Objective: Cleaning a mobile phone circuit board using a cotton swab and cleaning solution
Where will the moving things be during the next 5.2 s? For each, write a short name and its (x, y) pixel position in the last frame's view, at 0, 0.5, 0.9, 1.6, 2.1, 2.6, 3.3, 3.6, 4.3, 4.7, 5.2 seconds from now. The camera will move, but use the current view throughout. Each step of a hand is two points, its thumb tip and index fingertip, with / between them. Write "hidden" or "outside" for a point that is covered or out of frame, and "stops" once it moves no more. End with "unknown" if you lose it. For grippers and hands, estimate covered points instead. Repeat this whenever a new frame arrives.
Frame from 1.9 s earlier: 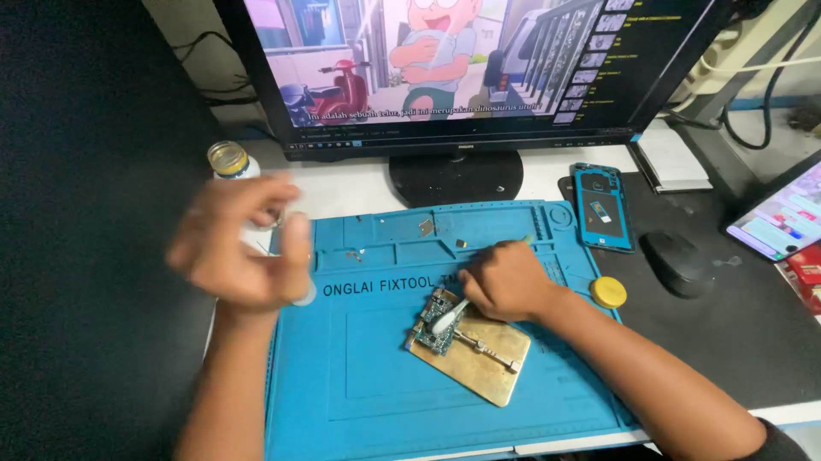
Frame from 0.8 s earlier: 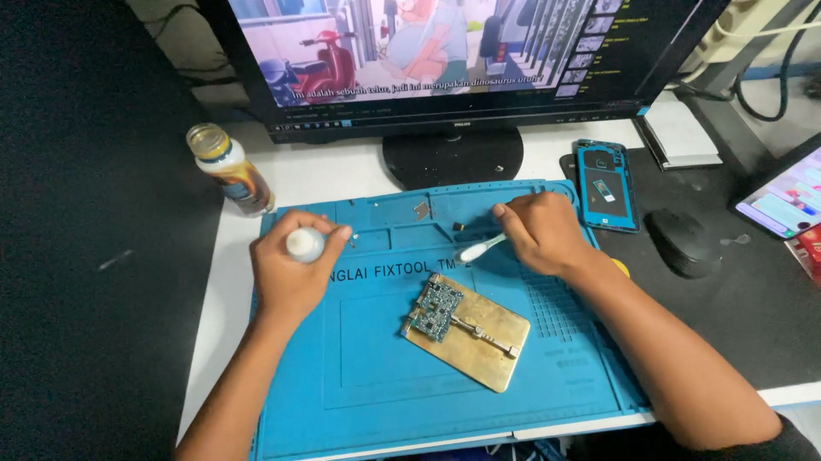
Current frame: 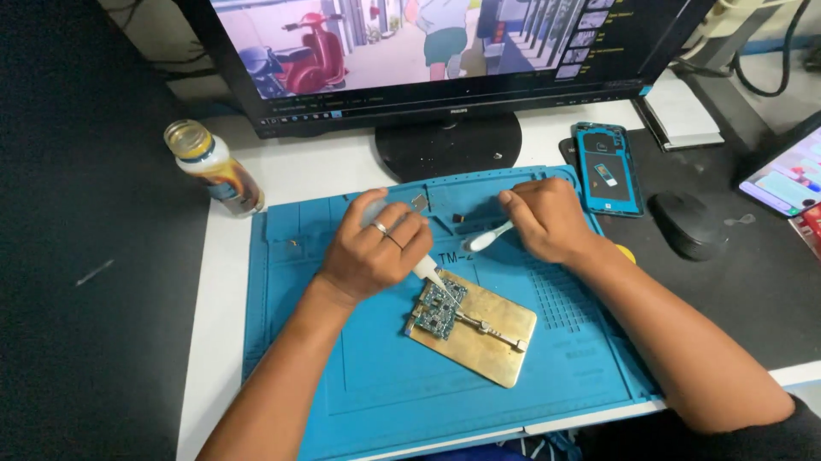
small clear squeeze bottle with needle tip: (396, 236) (386, 232) (382, 232) (383, 240) (379, 242) (377, 243) (379, 244) (388, 242) (358, 225) (267, 198) (265, 204)
white and green toothbrush: (503, 229) (501, 231) (500, 233) (499, 233) (498, 233) (498, 234) (497, 237) (497, 238) (461, 288) (452, 299) (463, 286)
left hand: (426, 216)/(421, 230) (414, 208)/(413, 227) (407, 205)/(409, 227) (412, 213)/(413, 231) (415, 223)/(408, 239) (413, 223)/(406, 240) (419, 228)/(409, 241) (425, 225)/(416, 239) (384, 230)/(383, 222) (315, 186)/(303, 193) (302, 192)/(299, 201)
right hand: (503, 186)/(529, 228) (502, 187)/(525, 231) (501, 187)/(526, 231) (499, 189)/(527, 230) (498, 189)/(527, 230) (499, 189)/(527, 231) (496, 195)/(527, 234) (493, 196)/(526, 235) (453, 259)/(496, 273) (449, 264)/(482, 279) (463, 251)/(493, 264)

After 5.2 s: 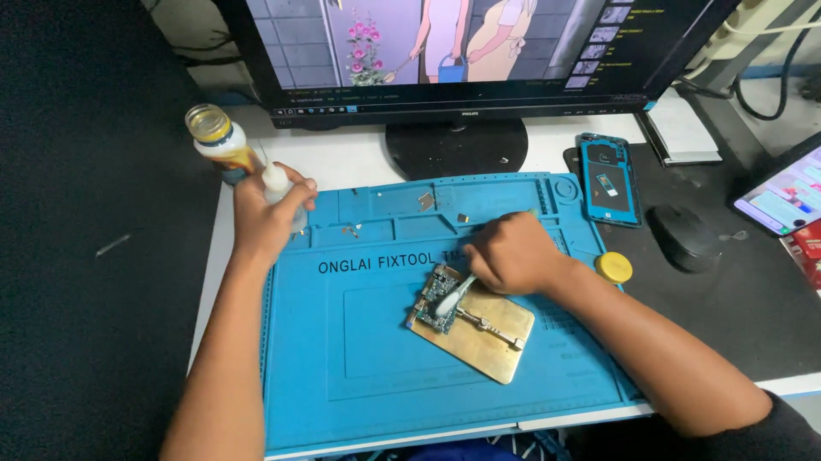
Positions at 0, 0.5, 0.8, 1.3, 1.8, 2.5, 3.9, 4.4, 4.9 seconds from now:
small clear squeeze bottle with needle tip: (280, 191) (299, 183) (313, 182) (309, 184) (313, 192) stops
white and green toothbrush: (466, 284) (470, 269) (468, 271) (465, 283) (461, 295) (464, 297) (467, 303) (483, 270) (473, 289)
left hand: (315, 183)/(311, 191) (333, 170)/(319, 175) (347, 180)/(330, 174) (345, 183)/(297, 140) (359, 233)/(312, 167) (439, 351)/(464, 244) (436, 344)/(465, 250) (438, 347)/(468, 249) (438, 344)/(465, 242)
right hand: (468, 250)/(496, 265) (476, 238)/(507, 255) (473, 239)/(501, 260) (466, 247)/(498, 266) (457, 259)/(488, 270) (459, 260)/(493, 271) (455, 265)/(493, 276) (479, 237)/(513, 248) (466, 256)/(498, 263)

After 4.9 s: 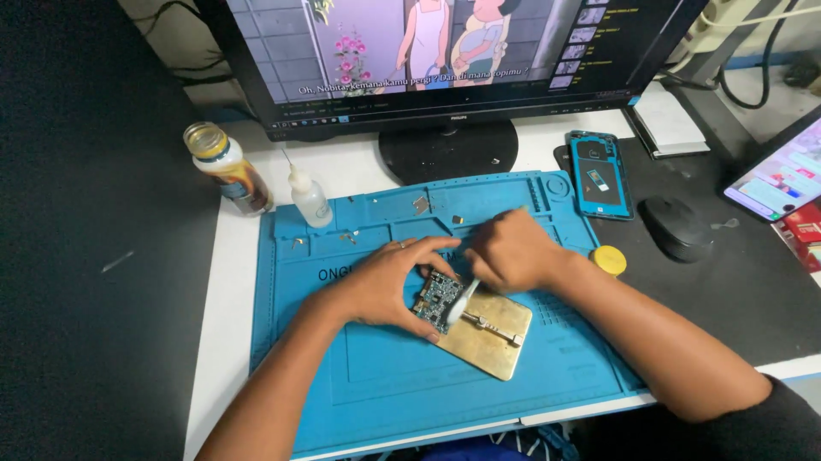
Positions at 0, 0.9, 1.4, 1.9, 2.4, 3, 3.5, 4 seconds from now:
white and green toothbrush: (471, 289) (469, 295) (480, 268) (471, 289) (464, 302) (467, 274) (455, 293) (467, 264)
right hand: (462, 257)/(494, 262) (457, 258)/(492, 268) (480, 233)/(510, 246) (465, 256)/(496, 264) (452, 269)/(488, 278) (468, 243)/(499, 253) (452, 260)/(479, 274) (469, 234)/(498, 246)

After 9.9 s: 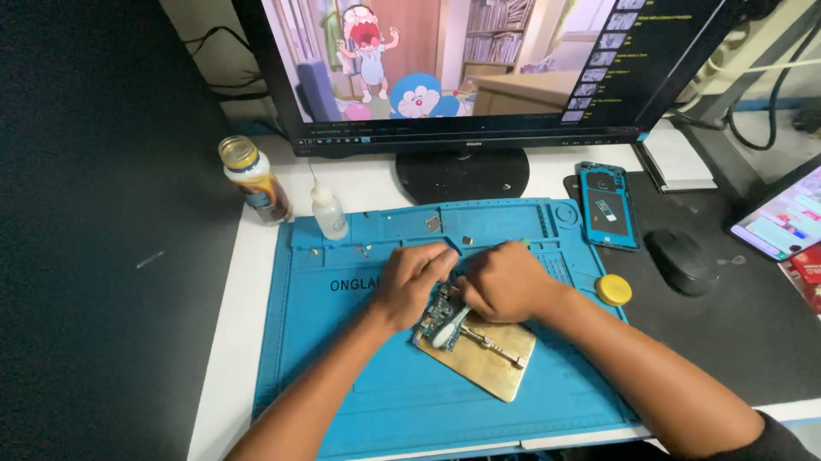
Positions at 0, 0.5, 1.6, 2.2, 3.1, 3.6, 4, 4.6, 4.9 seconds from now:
white and green toothbrush: (462, 315) (483, 279) (463, 307) (477, 285) (467, 298) (462, 303) (463, 302) (476, 283) (474, 284)
left hand: (454, 244)/(439, 284) (461, 259)/(436, 300) (431, 350)/(463, 260) (429, 345)/(460, 261) (427, 346)/(451, 246) (429, 341)/(457, 248) (431, 346)/(458, 251) (450, 303)/(459, 256) (449, 297)/(460, 258)
right hand: (459, 283)/(491, 293) (485, 250)/(516, 266) (463, 276)/(492, 289) (480, 256)/(511, 271) (471, 270)/(502, 284) (463, 272)/(495, 288) (466, 272)/(496, 286) (483, 254)/(512, 271) (477, 257)/(506, 272)

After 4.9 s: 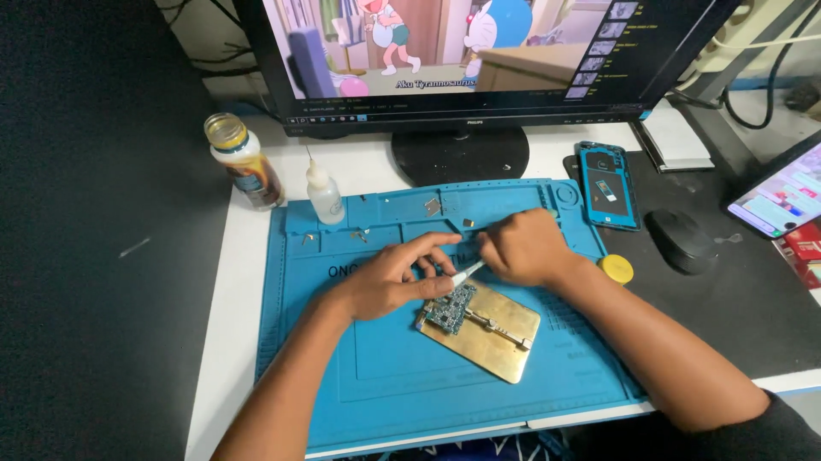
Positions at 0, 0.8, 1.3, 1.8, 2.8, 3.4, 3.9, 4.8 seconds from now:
white and green toothbrush: (475, 268) (476, 265) (471, 274) (467, 284) (469, 285) (467, 287) (467, 284) (473, 273)
left hand: (455, 282)/(462, 241) (462, 288)/(463, 245) (466, 291)/(466, 247) (466, 289)/(467, 246) (455, 269)/(464, 245) (455, 281)/(462, 254) (457, 279)/(463, 255) (456, 273)/(455, 225)
right hand: (477, 241)/(507, 255) (481, 238)/(511, 251) (473, 249)/(506, 262) (471, 253)/(505, 269) (467, 251)/(500, 273) (466, 255)/(506, 274) (469, 252)/(503, 268) (475, 247)/(505, 261)

